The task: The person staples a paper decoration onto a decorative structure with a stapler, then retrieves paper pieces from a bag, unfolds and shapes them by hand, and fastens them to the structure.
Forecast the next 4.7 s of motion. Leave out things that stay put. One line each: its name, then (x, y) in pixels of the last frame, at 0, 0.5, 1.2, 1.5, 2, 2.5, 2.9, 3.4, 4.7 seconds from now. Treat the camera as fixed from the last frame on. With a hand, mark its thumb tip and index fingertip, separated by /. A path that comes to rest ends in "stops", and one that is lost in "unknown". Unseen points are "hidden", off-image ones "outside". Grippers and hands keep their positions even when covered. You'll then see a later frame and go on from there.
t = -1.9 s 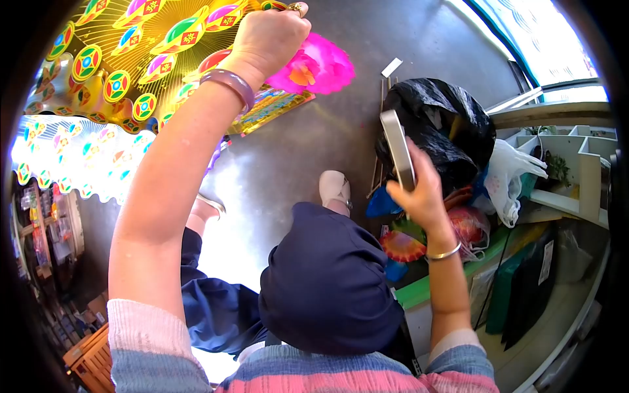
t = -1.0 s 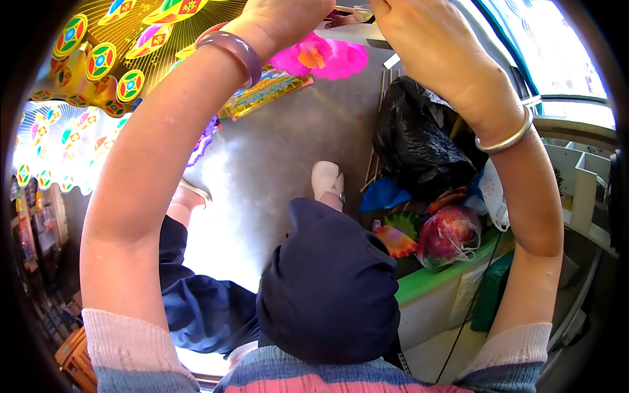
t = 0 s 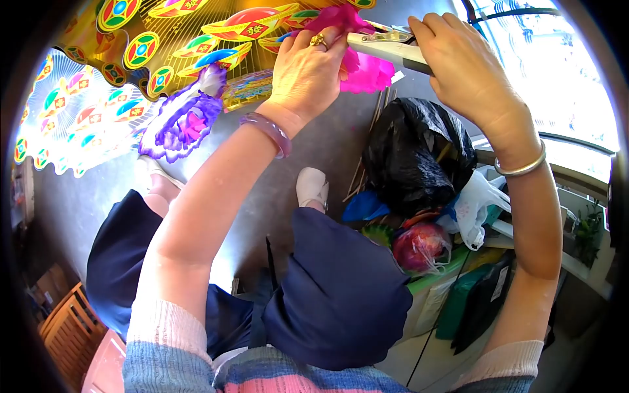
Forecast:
white and metal stapler: (390, 47) (385, 42) (385, 35) (397, 38) (415, 170) hidden hidden hidden (350, 247)
pink paper flower: (349, 57) (349, 54) (350, 52) (350, 50) (346, 48) (343, 48) (343, 48) outside outside
gold and silver decorative paper structure: (143, 86) (143, 86) (143, 86) (143, 86) (143, 86) (143, 86) (148, 56) (172, 43) outside
left hand: (336, 63)/(347, 37) (336, 61)/(343, 34) (325, 56)/(337, 35) (318, 74)/(330, 57) (333, 72)/(346, 55) (156, 169)/(143, 164) (87, 163)/(72, 163) (125, 172)/(122, 174) (158, 175)/(152, 175)
right hand: (441, 59)/(415, 18) (431, 55)/(413, 18) (429, 46)/(428, 29) (437, 46)/(419, 14) (420, 198)/(430, 169) (351, 235)/(354, 228) (309, 211)/(311, 204) (353, 244)/(354, 241) (373, 251)/(374, 247)

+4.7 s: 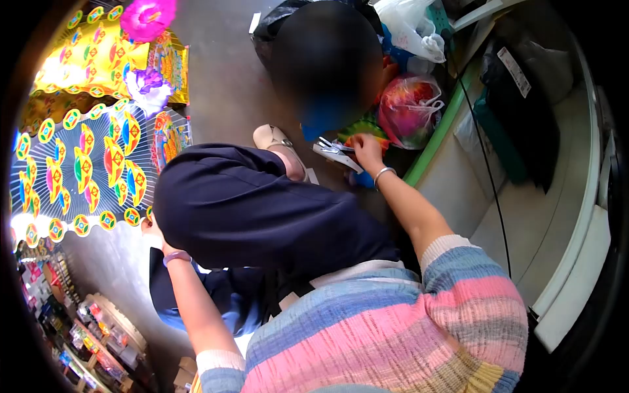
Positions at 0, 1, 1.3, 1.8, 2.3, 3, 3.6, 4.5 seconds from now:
black plastic bag: (319, 15) (319, 15) (335, 25) (306, 24) (311, 35) stops
stack of green and white paper petals: hidden hidden (321, 38) (323, 32) (326, 27) (358, 1) outside (385, 61)
stack of green and white paper petals: hidden hidden hidden hidden (310, 40) (319, 32) (326, 6) (287, 69)
left hand: (153, 212)/(153, 216) (158, 218)/(158, 219) (162, 220)/(162, 221) (177, 217)/(174, 214) (185, 209)/(182, 205) (170, 202)/(169, 198) (367, 45)/(352, 48) (302, 74)/(301, 72)
right hand: (355, 141)/(355, 138) (335, 75)/(354, 53) (296, 96)/(294, 94) (320, 48)/(319, 46) (338, 28)/(335, 33) (378, 7)/(376, 3) (452, 9)/outside (400, 70)/(396, 63)

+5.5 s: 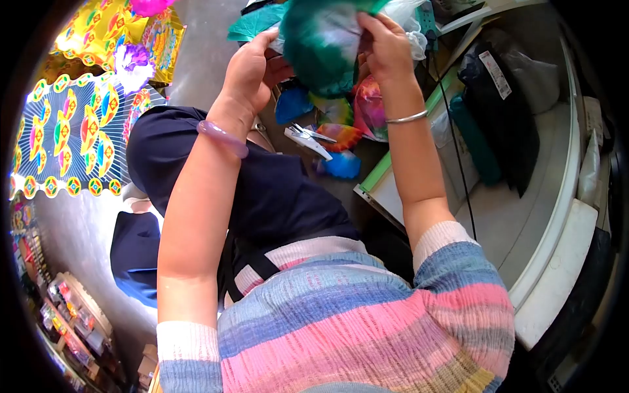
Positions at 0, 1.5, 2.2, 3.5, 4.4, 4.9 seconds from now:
black plastic bag: hidden (301, 40) (298, 36) (268, 10) stops
stack of green and white paper petals: (326, 41) (284, 11) (284, 11) (284, 11) hidden hidden
stack of green and white paper petals: (258, 25) (277, 37) hidden hidden hidden hidden
blue paper petal: hidden hidden hidden (326, 43) (311, 84) (321, 112)
green and white paper petal: hidden hidden hidden (339, 49) (365, 60) (310, 45)
left hand: (274, 31)/(288, 37) (243, 67)/(256, 45) (239, 16)/outside (322, 43)/(318, 37) (313, 66)/(301, 39) (292, 34)/(287, 27)
right hand: (363, 13)/(355, 12) (331, 103)/(339, 88) (336, 98)/(340, 93) (370, 50)/(359, 42) (391, 44)/(389, 38) (329, 30)/(321, 23)

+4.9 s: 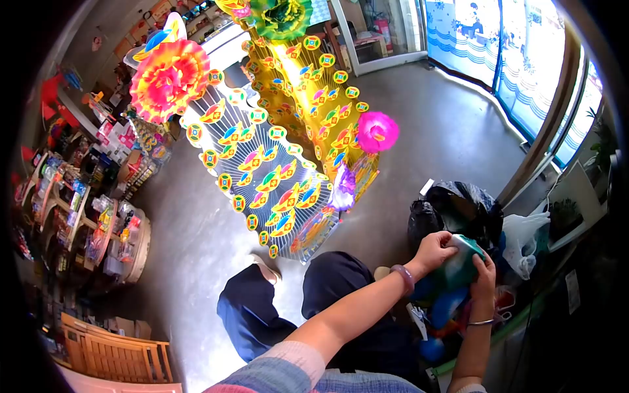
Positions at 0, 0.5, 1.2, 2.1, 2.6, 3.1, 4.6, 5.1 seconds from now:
green and white paper petal: (462, 260) (462, 254) (466, 248) (469, 259) (456, 265) (442, 263) (450, 267) (447, 263)
left hand: (456, 250)/(456, 242) (450, 250)/(452, 239) (450, 247)/(447, 243) (443, 248)/(445, 246) (443, 244)/(446, 244) (443, 247)/(448, 235) (447, 257)/(444, 252) (439, 254)/(438, 250)
right hand: (476, 255)/(474, 245) (486, 247)/(483, 236) (479, 248)/(480, 242) (475, 263)/(479, 255) (464, 286)/(459, 284) (446, 286)/(448, 273) (454, 256)/(456, 252) (450, 257)/(451, 249)

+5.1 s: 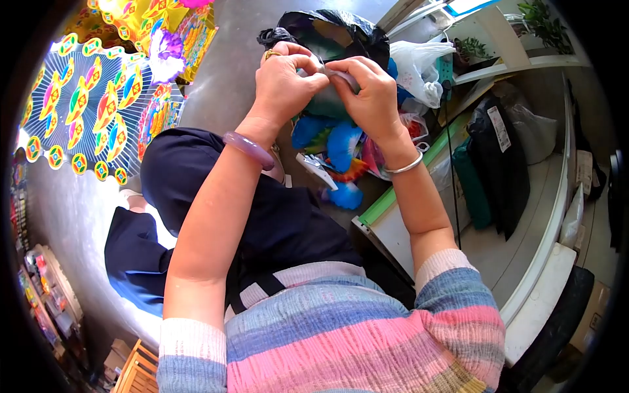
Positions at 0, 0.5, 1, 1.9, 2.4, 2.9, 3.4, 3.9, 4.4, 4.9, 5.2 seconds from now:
green and white paper petal: (332, 86) (330, 71) (332, 76) (327, 56) (326, 60) (262, 37) (293, 36) (119, 66) (98, 139) (104, 151) (107, 155)
green and white paper petal: hidden hidden hidden hidden (334, 73) (360, 68) (312, 134) hidden hidden hidden hidden
left hand: (317, 78)/(312, 74) (318, 78)/(316, 73) (320, 75)/(320, 81) (317, 69)/(320, 48) (316, 67)/(314, 59) (264, 49)/(270, 45) (255, 59)/(267, 50) (124, 136)/(127, 131) (125, 163)/(117, 152) (124, 171)/(118, 166) (128, 176)/(121, 167)
right hand: (335, 77)/(335, 65) (340, 68)/(337, 64) (352, 73)/(341, 65) (339, 60)/(336, 54) (345, 54)/(340, 53) (390, 82)/(389, 77) (338, 48)/(331, 23) (135, 69)/(142, 54) (113, 137)/(116, 117) (116, 135)/(109, 112) (104, 128)/(97, 118)

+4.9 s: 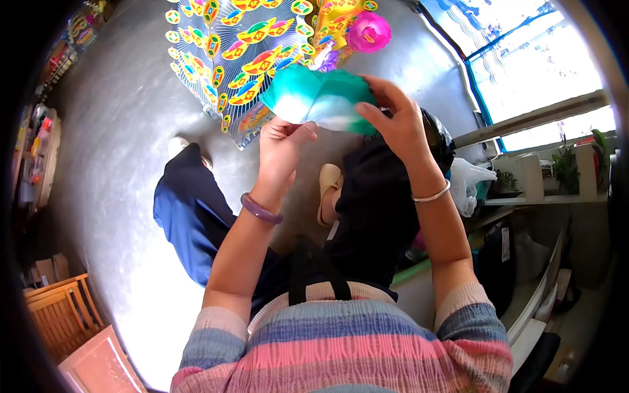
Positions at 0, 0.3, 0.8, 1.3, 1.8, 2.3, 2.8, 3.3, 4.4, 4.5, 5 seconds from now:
green and white paper petal: (319, 98) (325, 104) (308, 106) (310, 104) (320, 110) (298, 116) (305, 120) (302, 122) (311, 138) (310, 141) (306, 141)
left hand: (313, 125)/(311, 117) (316, 131)/(316, 121) (304, 128)/(305, 117) (307, 132)/(308, 121) (317, 139)/(318, 131) (296, 129)/(300, 125) (313, 137)/(313, 130) (302, 136)/(301, 133) (290, 143)/(288, 137) (289, 145)/(289, 139) (280, 135)/(282, 133)
right hand: (359, 104)/(362, 86) (357, 92)/(361, 82) (347, 106)/(354, 106) (344, 104)/(346, 85) (346, 97)/(348, 89) (334, 119)/(328, 116) (337, 110)/(333, 106) (331, 119)/(327, 116) (342, 134)/(330, 128) (339, 135)/(329, 129) (336, 134)/(326, 110)

